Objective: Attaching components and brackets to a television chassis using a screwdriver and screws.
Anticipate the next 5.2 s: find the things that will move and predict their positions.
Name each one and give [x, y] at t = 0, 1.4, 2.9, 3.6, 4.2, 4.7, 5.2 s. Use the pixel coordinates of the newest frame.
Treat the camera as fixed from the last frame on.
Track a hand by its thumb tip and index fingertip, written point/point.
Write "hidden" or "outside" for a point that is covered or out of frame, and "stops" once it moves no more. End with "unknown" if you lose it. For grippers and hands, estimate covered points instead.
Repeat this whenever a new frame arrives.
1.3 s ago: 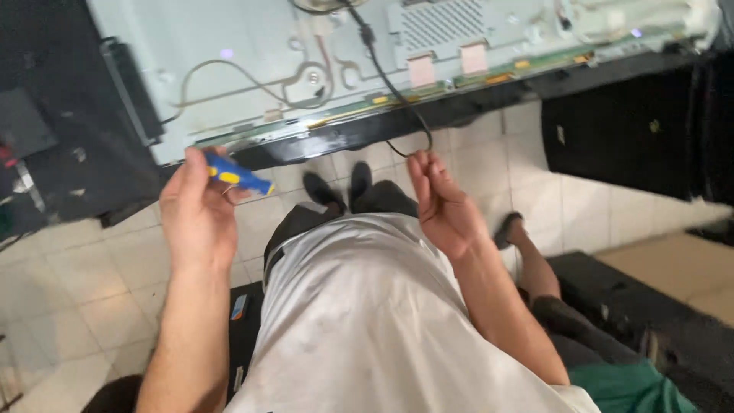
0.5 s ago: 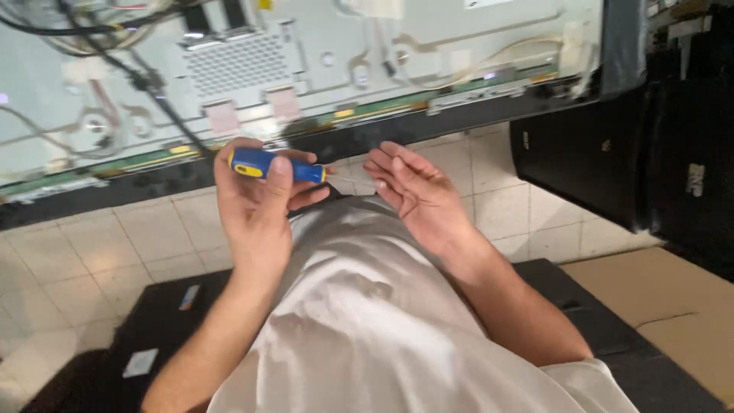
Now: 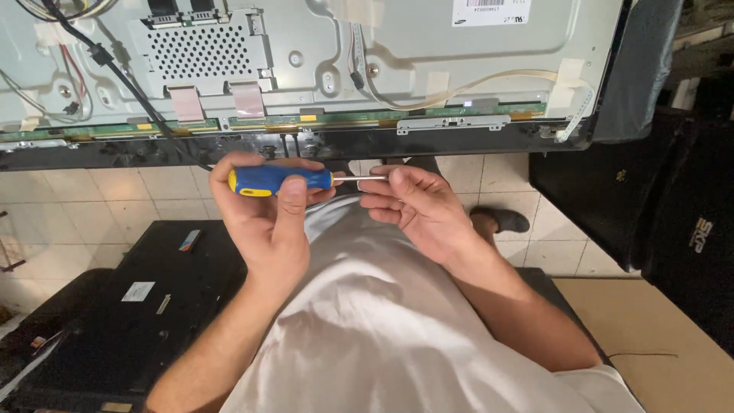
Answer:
blue and yellow screwdriver: [307, 180] [408, 167] [447, 169] [454, 170] [443, 170] [435, 167] [421, 163]
left hand: [295, 180]/[257, 159] [422, 172]/[415, 147] [371, 198]/[406, 195] [385, 192]/[424, 178] [442, 187]/[441, 122] [410, 189]/[420, 158] [375, 202]/[409, 187]
right hand: [396, 174]/[374, 168] [426, 168]/[431, 148] [412, 150]/[402, 141] [417, 147]/[425, 160] [414, 153]/[421, 159] [409, 145]/[417, 152] [412, 144]/[410, 150]

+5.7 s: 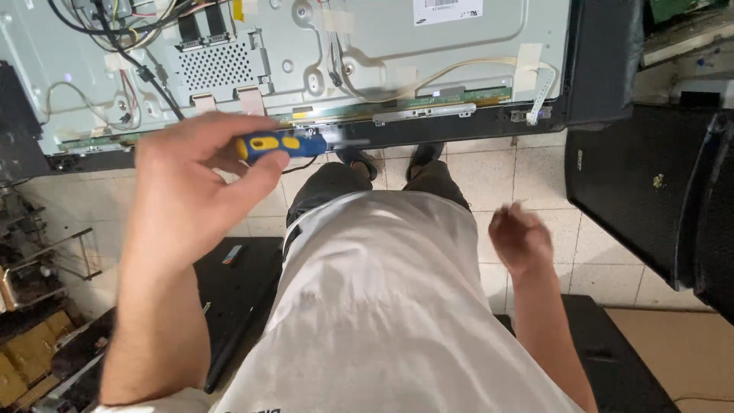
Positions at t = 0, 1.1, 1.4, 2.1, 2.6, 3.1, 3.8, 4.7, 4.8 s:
blue and yellow screwdriver: [300, 143] [343, 155] [352, 154] [365, 159] [406, 175] [451, 116] [480, 91] hidden hidden
left hand: [280, 155]/[278, 126] [338, 163]/[338, 140] [361, 155]/[330, 130] [387, 163]/[353, 136] [426, 188]/[409, 150] [467, 127]/[454, 96] [473, 122]/[483, 80] [438, 81]/[466, 101] [442, 97]/[453, 126]
right hand: [524, 217]/[527, 201] [499, 179]/[489, 161] [456, 176]/[480, 127] [424, 167]/[436, 118] [439, 174]/[444, 113] [510, 149]/[564, 103] [480, 109]/[491, 125] [510, 115]/[525, 121] [510, 113]/[526, 119]

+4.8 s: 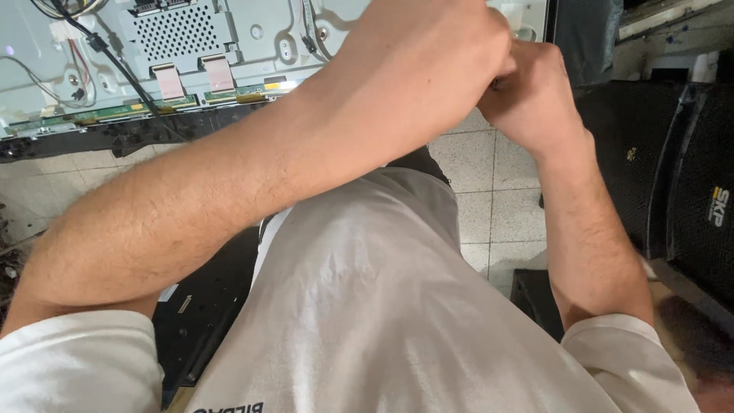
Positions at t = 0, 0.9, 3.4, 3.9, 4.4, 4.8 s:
left hand: [428, 58]/[441, 88] [454, 57]/[460, 83] outside outside outside outside
right hand: [496, 82]/[512, 87] [481, 78]/[496, 82] unknown

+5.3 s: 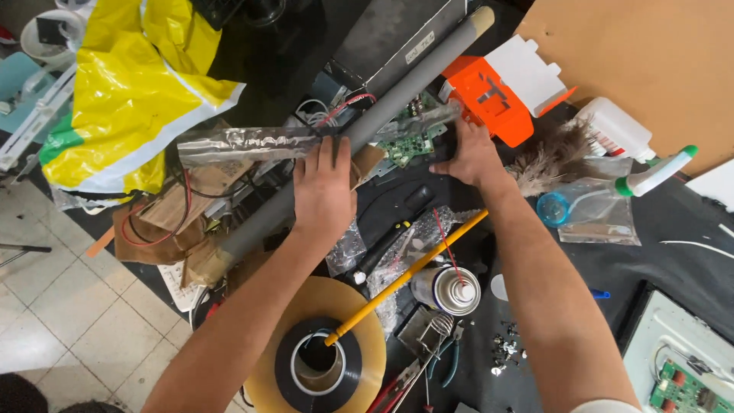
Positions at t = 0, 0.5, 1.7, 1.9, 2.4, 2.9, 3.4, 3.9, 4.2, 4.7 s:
black TV speaker bar: hidden [435, 196] [320, 270] [295, 304] [275, 361] outside outside outside outside outside
black TV speaker bar with red wire: hidden hidden [408, 194] [432, 185] [694, 208] outside outside outside outside outside
left hand: [350, 183]/[345, 139] [421, 238]/[418, 172] [338, 259]/[335, 268] [311, 287]/[315, 292] [296, 335]/[299, 348] outside outside outside outside outside
right hand: [432, 171]/[454, 116] [460, 204]/[462, 175] [396, 181]/[417, 175] [436, 184]/[446, 182] outside/[711, 208] outside outside outside outside outside

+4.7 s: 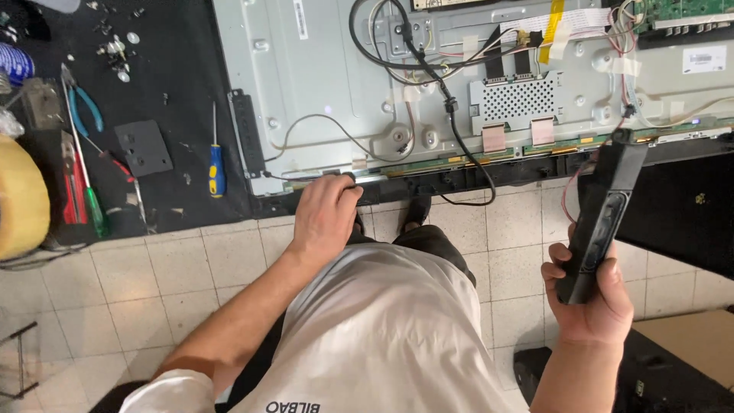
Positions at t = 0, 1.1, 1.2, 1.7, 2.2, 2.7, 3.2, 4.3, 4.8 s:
black TV speaker bar: [342, 184] [376, 196] [375, 194] [373, 194] [372, 194] [370, 197] [368, 195] [360, 193] [360, 193]
black TV speaker bar with red wire: [600, 220] [630, 176] [626, 177] [607, 171] [601, 157] [592, 164] [577, 163] [582, 163] [572, 170]
left hand: [352, 196]/[357, 191] [357, 204]/[377, 202] [356, 203]/[375, 200] [352, 207]/[374, 199] [356, 205]/[374, 198] [353, 211]/[374, 201] [357, 207]/[369, 200] [315, 219]/[306, 206] [278, 207]/[295, 223]
right hand: [608, 266]/[592, 225] [654, 221]/[628, 184] [648, 222]/[623, 185] [626, 213]/[602, 179] [622, 200]/[598, 164] [615, 194]/[596, 166] [599, 195]/[580, 160] [602, 207]/[582, 173] [593, 214]/[569, 167]

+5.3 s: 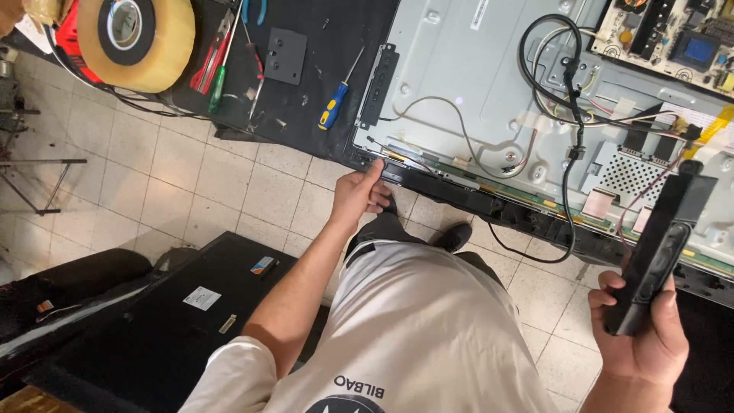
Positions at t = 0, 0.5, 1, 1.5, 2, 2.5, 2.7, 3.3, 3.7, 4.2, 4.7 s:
black TV speaker bar with red wire: [657, 252] [660, 252] [682, 287] [599, 176] [633, 172] [632, 183] stops
left hand: [381, 160]/[386, 188] [387, 134]/[375, 137] [403, 125]/[384, 129] [404, 129]/[401, 144] [494, 154]/[513, 147] [490, 150]/[488, 154] [493, 143]/[492, 146] [498, 141]/[514, 109] [495, 141]/[500, 142] [497, 136]/[501, 147] [499, 144]/[497, 159]
right hand: [665, 296]/[661, 264] [671, 301]/[660, 257] [690, 332]/[684, 301] [616, 229]/[642, 196] [623, 200]/[666, 180] [512, 168]/[512, 162] [509, 156]/[509, 151] [513, 146]/[514, 142] [515, 144]/[511, 142] stops

